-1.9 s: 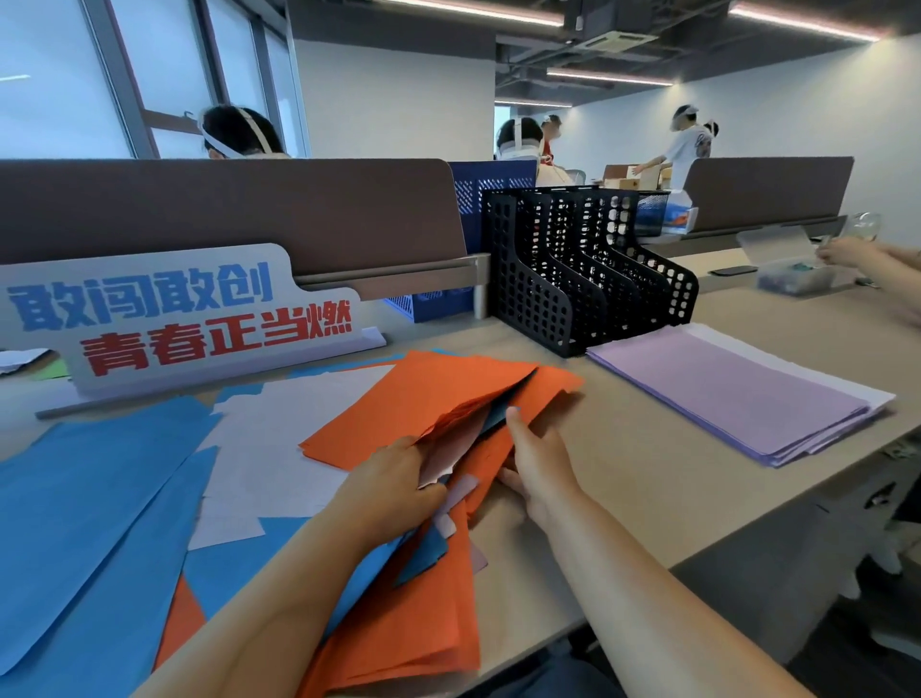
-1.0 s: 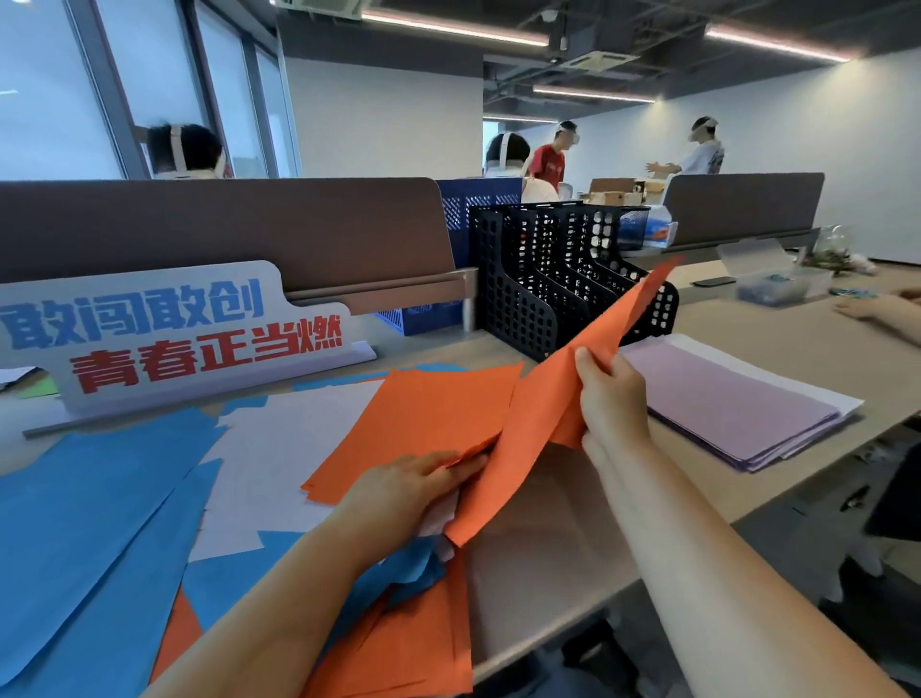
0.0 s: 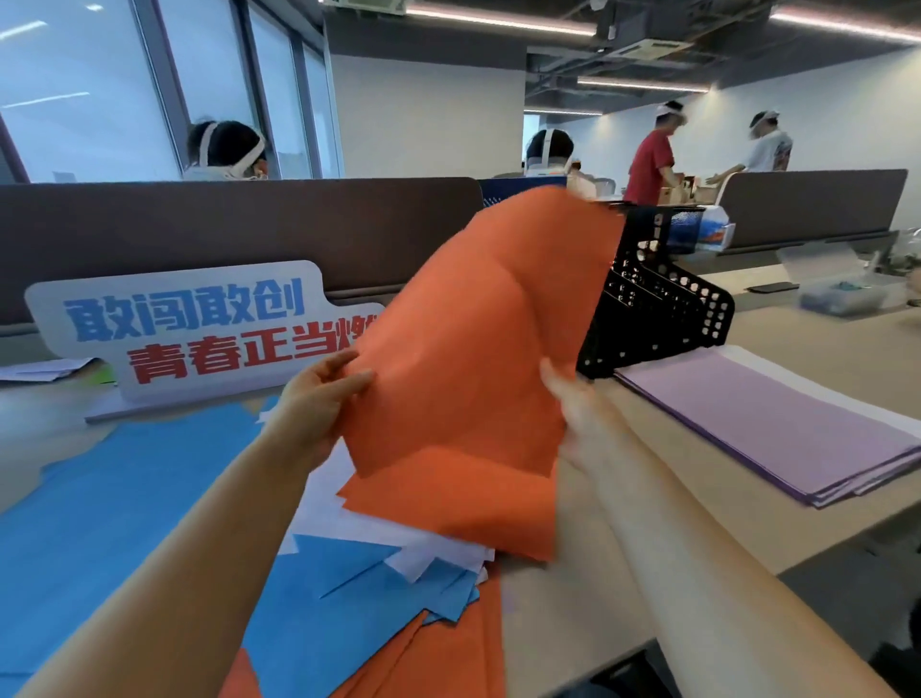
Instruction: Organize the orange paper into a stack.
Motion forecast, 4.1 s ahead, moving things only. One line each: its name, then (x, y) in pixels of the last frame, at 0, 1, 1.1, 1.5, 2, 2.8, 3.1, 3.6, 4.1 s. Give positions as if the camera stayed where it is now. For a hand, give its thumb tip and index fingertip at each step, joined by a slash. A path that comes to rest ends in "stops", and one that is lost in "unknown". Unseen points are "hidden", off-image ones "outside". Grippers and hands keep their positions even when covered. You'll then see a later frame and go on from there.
orange paper stack: (468, 353) (471, 468) (472, 466) (464, 466) (467, 461) (467, 464) (465, 464) (473, 469) (455, 408)
left hand: (371, 372)/(368, 354) (419, 463)/(403, 408) (423, 459)/(400, 420) (404, 419)/(376, 423) (393, 411)/(399, 414) (396, 416)/(397, 424) (399, 412)/(391, 412) (415, 425)/(409, 429) (392, 398)/(383, 378)
right hand: (533, 359)/(520, 361) (538, 453)/(545, 453) (538, 451)/(543, 452) (530, 444)/(535, 440) (523, 457)/(553, 423) (516, 470)/(549, 419) (524, 441)/(555, 415) (540, 439)/(563, 417) (534, 412)/(553, 419)

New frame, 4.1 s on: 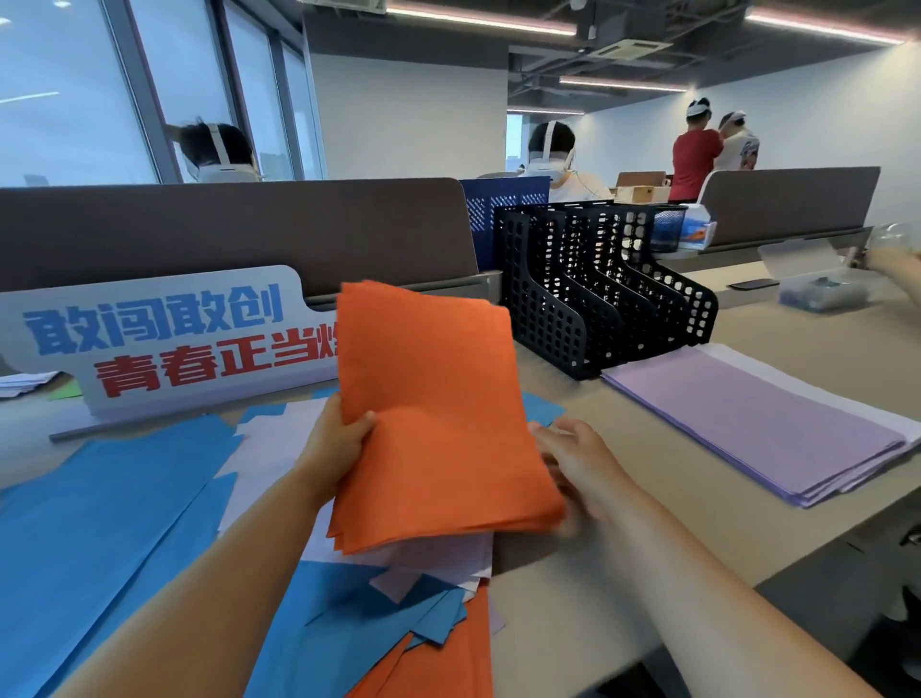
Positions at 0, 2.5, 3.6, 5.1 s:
orange paper stack: (439, 417) (746, 432) (690, 454) (690, 454)
orange paper stack: (432, 666) (432, 666) (432, 666) outside
left hand: (374, 408)/(365, 386) (652, 415)/(634, 407) (424, 626)/(403, 504) outside/(240, 648)
right hand: (521, 418)/(541, 424) (813, 460)/(817, 460) (459, 483)/(469, 455) outside/(302, 631)

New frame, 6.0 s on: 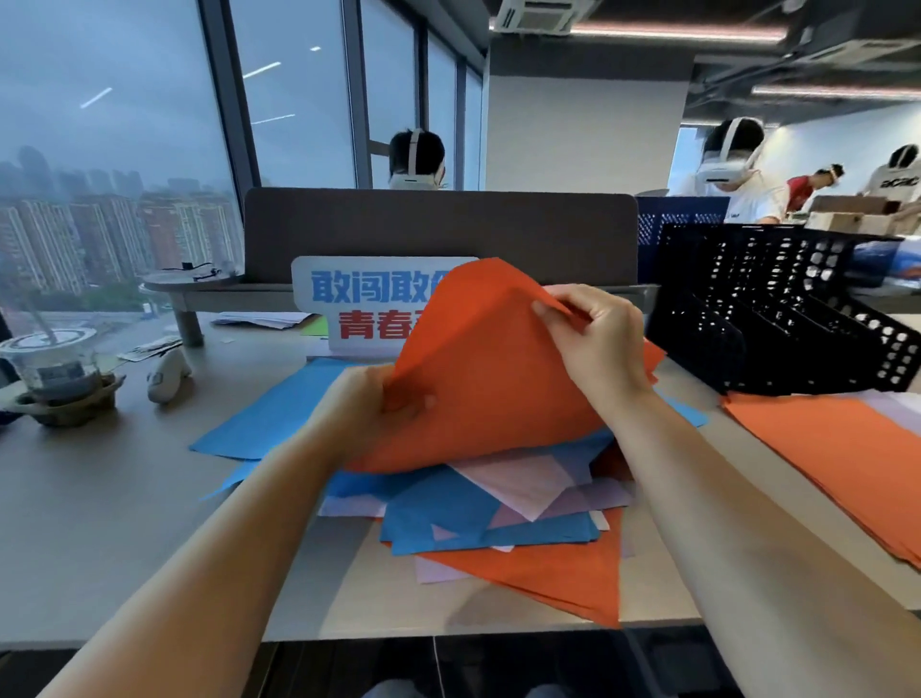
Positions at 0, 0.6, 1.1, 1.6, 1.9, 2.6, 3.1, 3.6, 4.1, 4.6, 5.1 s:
orange paper stack: (489, 374) (447, 354) (484, 459) (489, 452) (493, 456) (490, 452) (535, 455) (524, 457) (527, 449) stops
blue paper sheet: hidden (565, 550) (565, 550) (565, 550) (565, 550) (565, 550) (565, 550) (562, 552) (562, 517) (556, 533) (553, 510)
left hand: (428, 396)/(404, 413) (385, 354)/(380, 353) (408, 443)/(411, 446) (418, 438)/(411, 438) (428, 439)/(420, 432) (449, 437)/(426, 417) (501, 522)/(561, 455) (534, 581)/(534, 507) (516, 508)/(518, 483) (519, 555)/(514, 501) (500, 521)/(495, 512)
right hand: (539, 296)/(534, 289) (554, 348)/(549, 364) (579, 450)/(558, 446) (565, 423)/(565, 436) (564, 429)/(561, 443) (553, 457)/(558, 451) (597, 456)/(575, 468) (560, 586)/(559, 502) (599, 521)/(635, 537) (582, 613)/(563, 533) (598, 533)/(574, 515)

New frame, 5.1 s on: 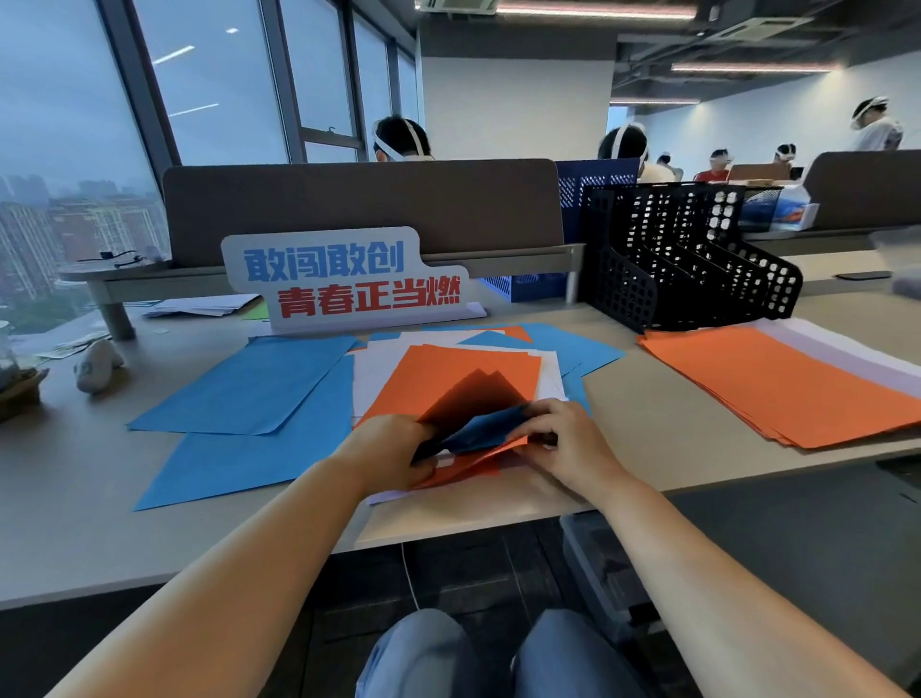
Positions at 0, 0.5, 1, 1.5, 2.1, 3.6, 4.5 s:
orange paper stack: (458, 386) (465, 392) (468, 387) (462, 374) (453, 350) (462, 275) (478, 401)
blue paper sheet: (482, 430) hidden hidden hidden hidden (456, 519) (456, 519)
left hand: (438, 448)/(434, 444) (479, 444)/(467, 422) (418, 384)/(416, 399) (409, 377)/(414, 389) (416, 349)/(398, 383) (300, 141)/(325, 200) (458, 420)/(470, 435)
right hand: (526, 450)/(504, 437) (531, 377)/(534, 368) (477, 486)/(475, 433) (498, 426)/(476, 420) (507, 314)/(506, 314) (555, 276)/(552, 278) (534, 409)/(527, 410)

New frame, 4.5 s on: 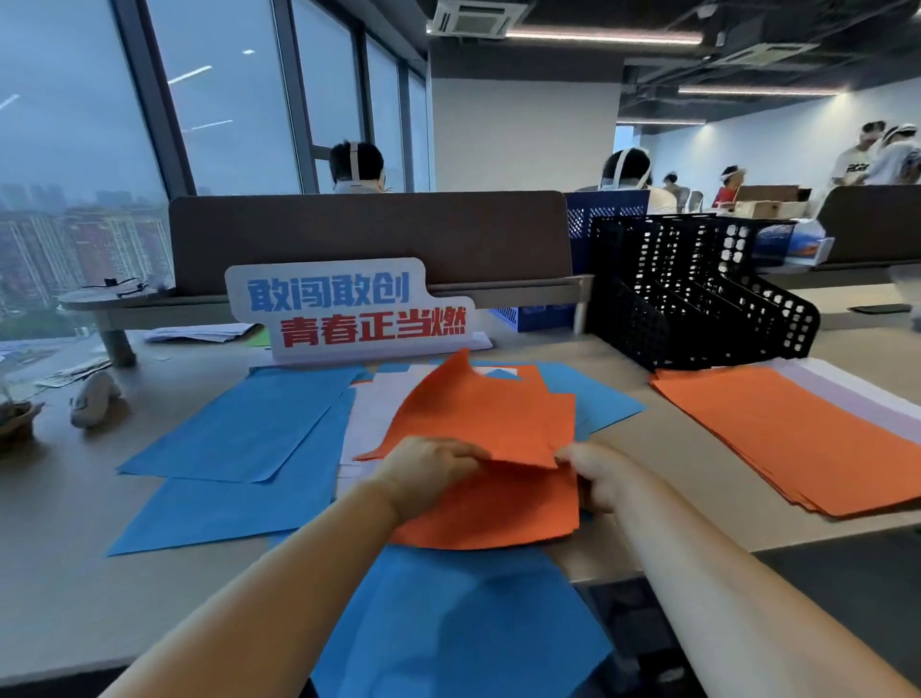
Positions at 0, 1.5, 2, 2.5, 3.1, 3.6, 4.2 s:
orange paper stack: (482, 453) (476, 389) (539, 346) (614, 365) (812, 429) (801, 429) (777, 436)
left hand: (461, 478)/(474, 492) (426, 410)/(412, 372) (497, 354)/(479, 331) (561, 382)/(573, 377) (744, 422)/(750, 413) (734, 421)/(701, 410) (660, 423)/(645, 403)
right hand: (541, 461)/(534, 463) (549, 420)/(542, 415) (589, 377)/(594, 347) (713, 419)/(714, 411) (915, 496)/(915, 476) (911, 480)/outside (765, 458)/(762, 441)

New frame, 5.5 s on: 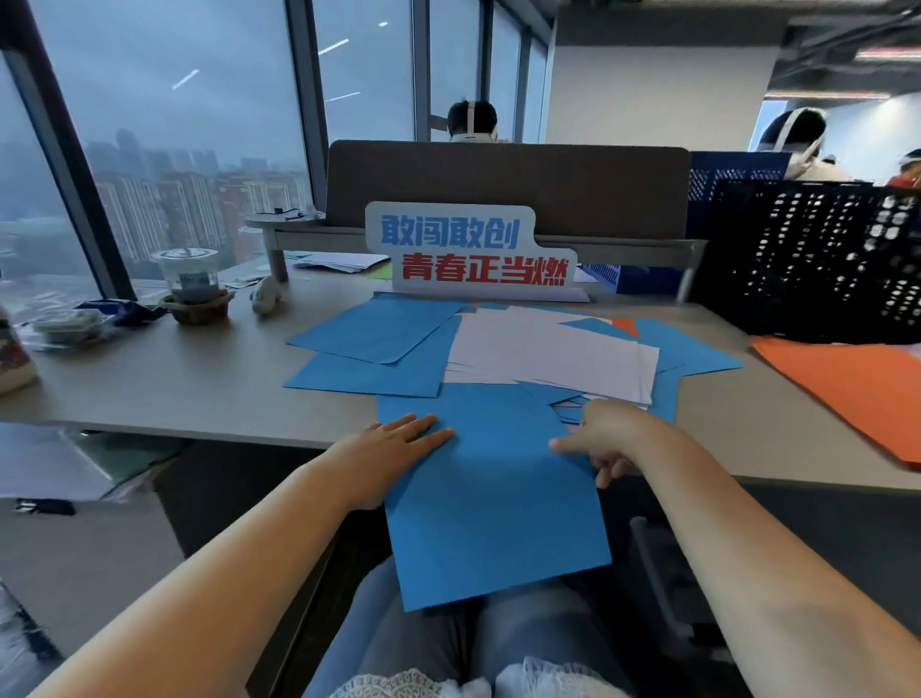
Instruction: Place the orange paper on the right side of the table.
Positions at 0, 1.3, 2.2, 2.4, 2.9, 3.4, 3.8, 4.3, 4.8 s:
blue paper sheet: (489, 489) (401, 279) (383, 325) (384, 323) (377, 331) (372, 365) (373, 365) (379, 346) (428, 329)
bunch of blue paper sheets: (377, 345) (377, 345) (377, 345) (377, 345) (377, 345) (380, 402) (384, 399) (388, 380) (436, 353)
left hand: (396, 486)/(455, 418) (355, 274)/(335, 274) (362, 323)/(335, 311) (354, 324)/(329, 315) (331, 335)/(325, 334) (343, 326)/(318, 333) (349, 335)/(326, 339) (342, 321)/(340, 319) (366, 292)/(369, 309)
right hand: (550, 440)/(590, 455) (447, 320)/(464, 306) (412, 331)/(430, 309) (426, 328)/(444, 305) (421, 330)/(446, 323) (421, 333)/(449, 299) (421, 334)/(439, 309) (430, 328)/(465, 307) (481, 330)/(492, 309)

